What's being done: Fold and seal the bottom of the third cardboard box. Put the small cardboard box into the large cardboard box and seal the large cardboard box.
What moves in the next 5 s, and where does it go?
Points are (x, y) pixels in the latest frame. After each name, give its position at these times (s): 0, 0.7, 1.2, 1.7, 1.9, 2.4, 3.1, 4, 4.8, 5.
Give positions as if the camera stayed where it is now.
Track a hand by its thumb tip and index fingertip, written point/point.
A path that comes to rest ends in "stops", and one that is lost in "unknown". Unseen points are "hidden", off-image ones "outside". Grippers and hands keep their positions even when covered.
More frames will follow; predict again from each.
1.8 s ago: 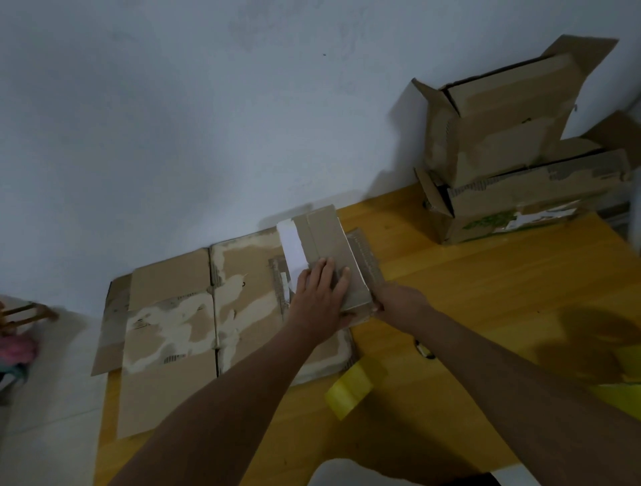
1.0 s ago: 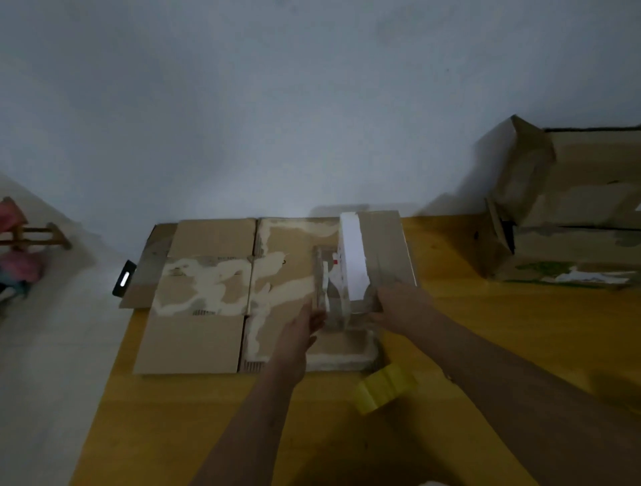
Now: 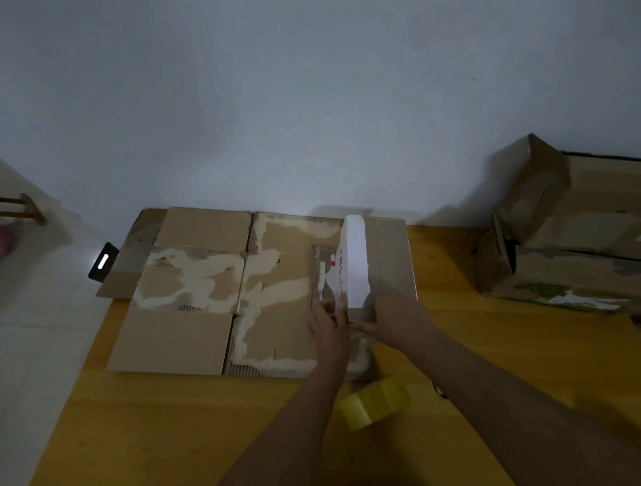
small white and brown cardboard box: (367, 274) (371, 272) (374, 272) (394, 286) (398, 304) (366, 246) (375, 279) (455, 262) (437, 252) (437, 252)
left hand: (342, 299)/(338, 305) (378, 304)/(343, 279) (335, 326)/(340, 282) (390, 317)/(366, 274) (383, 340)/(362, 288) (308, 318)/(354, 289) (318, 348)/(332, 343) (380, 275)/(383, 268) (287, 339)/(287, 332) (289, 357)/(289, 347)
right hand: (345, 323)/(369, 318) (389, 314)/(375, 311) (393, 315)/(380, 310) (452, 262)/(454, 256) (453, 242)/(441, 243) (443, 262)/(424, 265) (404, 242)/(414, 218) (441, 301)/(436, 294) (373, 342)/(379, 336) (367, 342)/(372, 346)

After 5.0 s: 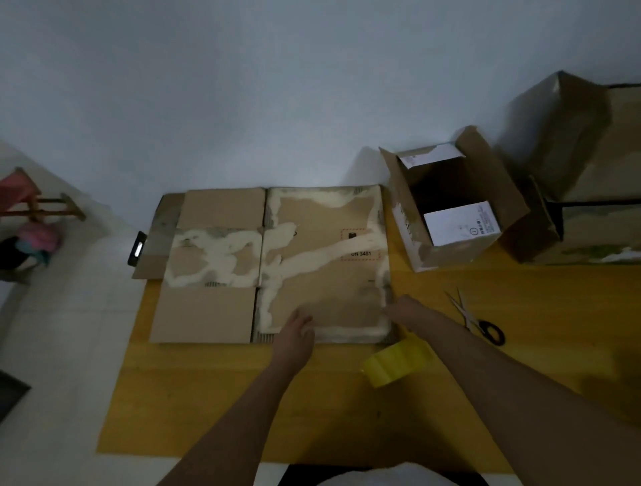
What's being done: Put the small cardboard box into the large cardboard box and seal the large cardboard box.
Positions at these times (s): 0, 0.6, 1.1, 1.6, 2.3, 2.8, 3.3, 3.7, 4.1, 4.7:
large brown cardboard box with torn patches: (270, 264) (271, 257) (279, 254) (273, 246) (263, 213) (303, 210) (300, 224) (304, 232) (302, 247) (276, 259)
left hand: (311, 324)/(311, 315) (328, 335)/(319, 293) (303, 320)/(294, 286) (280, 258)/(291, 241) (220, 103)/(232, 95) (212, 62)/(203, 60) (207, 168)/(188, 100) (189, 212)/(197, 164) (202, 220)/(207, 204) (186, 245)/(190, 237)
right hand: (386, 306)/(393, 310) (382, 287)/(379, 289) (388, 283)/(385, 287) (395, 255)/(385, 252) (372, 168)/(383, 165) (396, 131)/(400, 149) (393, 150)/(399, 166) (385, 159)/(390, 178) (377, 200)/(383, 216) (346, 213)/(349, 229)

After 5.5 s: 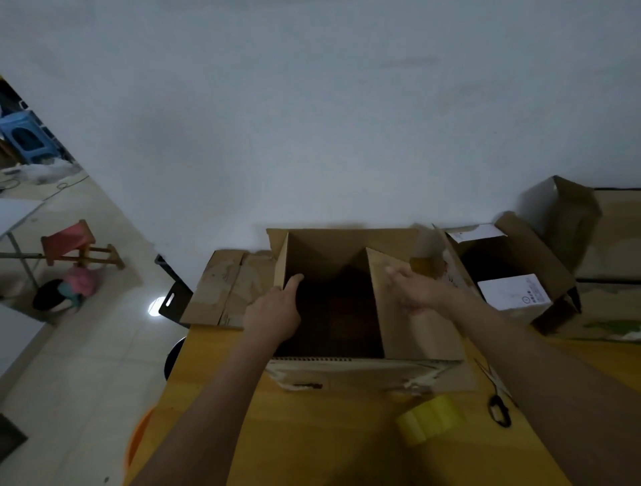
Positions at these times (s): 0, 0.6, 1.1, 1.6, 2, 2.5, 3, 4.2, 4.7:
yellow tape roll: (430, 420) (430, 420) (430, 420) (430, 420) (430, 420) (430, 420) (430, 420) (423, 434) (449, 391)
left hand: (287, 307)/(299, 269) (305, 300)/(302, 254) (261, 301)/(296, 316) (254, 303)/(274, 305) (285, 317)/(274, 299) (285, 316)/(277, 288) (290, 314)/(289, 295) (335, 328)/(335, 303) (345, 333)/(338, 306)
right hand: (388, 270)/(390, 277) (405, 285)/(396, 302) (438, 278)/(412, 296) (456, 285)/(422, 297) (430, 257)/(430, 254) (408, 295)/(405, 278) (412, 305)/(412, 281) (411, 430)/(418, 407) (431, 360)/(428, 347)

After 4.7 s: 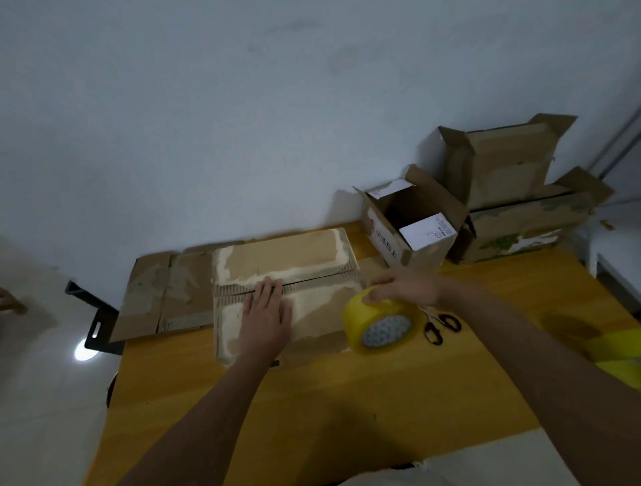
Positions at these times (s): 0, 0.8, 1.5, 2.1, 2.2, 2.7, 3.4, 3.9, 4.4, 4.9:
large brown cardboard box with torn patches: (288, 291) (297, 298) (296, 295) (296, 295) (296, 295) (296, 295) (288, 287) (292, 290) (290, 309) (294, 310)
yellow tape roll: (383, 320) (287, 270) (280, 275) (258, 278) (257, 279) (263, 281) (246, 273) (247, 276) (244, 280) (253, 280)
left hand: (287, 301)/(277, 279) (259, 289)/(263, 269) (237, 282)/(245, 290) (183, 298)/(191, 302) (185, 299)/(193, 302) (217, 303)/(218, 310) (213, 288)/(202, 284) (233, 326)/(232, 322) (202, 313)/(199, 308) (247, 332)/(213, 319)
right hand: (362, 297)/(360, 289) (268, 246)/(280, 257) (254, 251)/(270, 250) (219, 264)/(241, 261) (217, 264)/(240, 261) (217, 262)/(241, 256) (221, 254)/(238, 263) (254, 266)/(253, 267) (247, 276)/(259, 281) (262, 283)/(262, 285)

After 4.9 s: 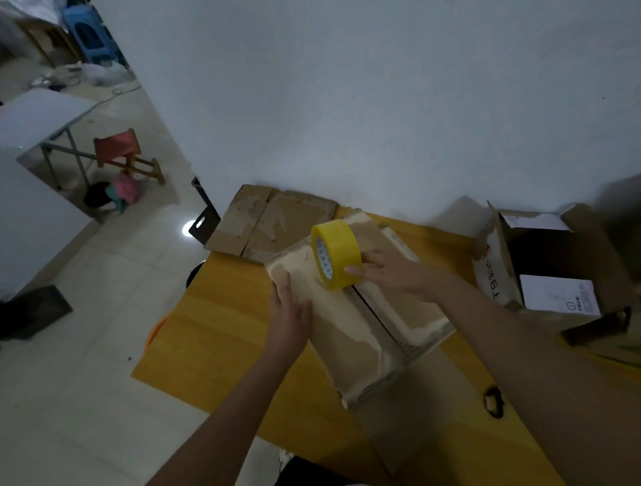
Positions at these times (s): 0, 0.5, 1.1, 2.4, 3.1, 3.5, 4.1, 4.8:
large brown cardboard box with torn patches: (361, 303) (370, 304) (383, 291) (383, 287) (385, 287) (384, 284) (372, 284) (383, 288)
yellow tape roll: (335, 255) (342, 255) (357, 237) (456, 378) (437, 382) (433, 386) (433, 387) (442, 402)
left hand: (309, 298)/(285, 270) (408, 382)/(364, 321) (387, 370)/(362, 312) (398, 350)/(360, 304) (398, 356)/(364, 305) (402, 362)/(363, 309) (385, 280)/(363, 250) (422, 346)/(407, 311)
right hand: (343, 264)/(341, 263) (351, 268)/(344, 266) (363, 245)/(354, 243) (432, 325)/(457, 349) (426, 350)/(432, 353) (421, 350)/(426, 347) (412, 347)/(441, 368) (426, 370)/(435, 393)

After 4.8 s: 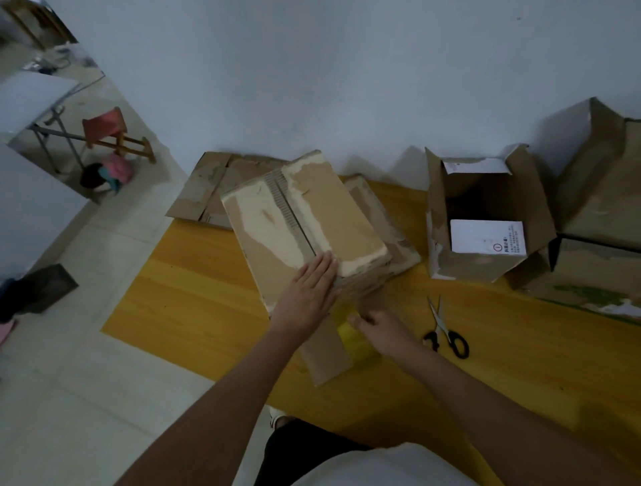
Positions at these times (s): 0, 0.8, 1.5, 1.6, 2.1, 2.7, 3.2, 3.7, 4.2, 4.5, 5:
yellow tape roll: (359, 339) (354, 330) (354, 330) (354, 330) (354, 327) (367, 352) (364, 355) stops
black-handled scissors: (444, 330) (442, 339) (389, 283) (359, 274) (342, 273) (340, 268) (338, 268) (378, 275) (373, 302) stops
left hand: (340, 289)/(334, 259) (337, 289)/(332, 259) (342, 293)/(333, 255) (337, 289)/(333, 264) (348, 306)/(321, 297) (350, 317)/(353, 324) (356, 318)/(358, 330) (350, 327)/(349, 329) stops
right hand: (347, 312)/(356, 332) (435, 351)/(454, 337) (380, 291)/(379, 262) (358, 286)/(350, 258) (349, 282)/(342, 259) (348, 279)/(340, 256) (347, 278)/(340, 255) (376, 287)/(362, 274) (378, 316)/(365, 304) (380, 313)/(365, 304) (375, 311)/(368, 306)

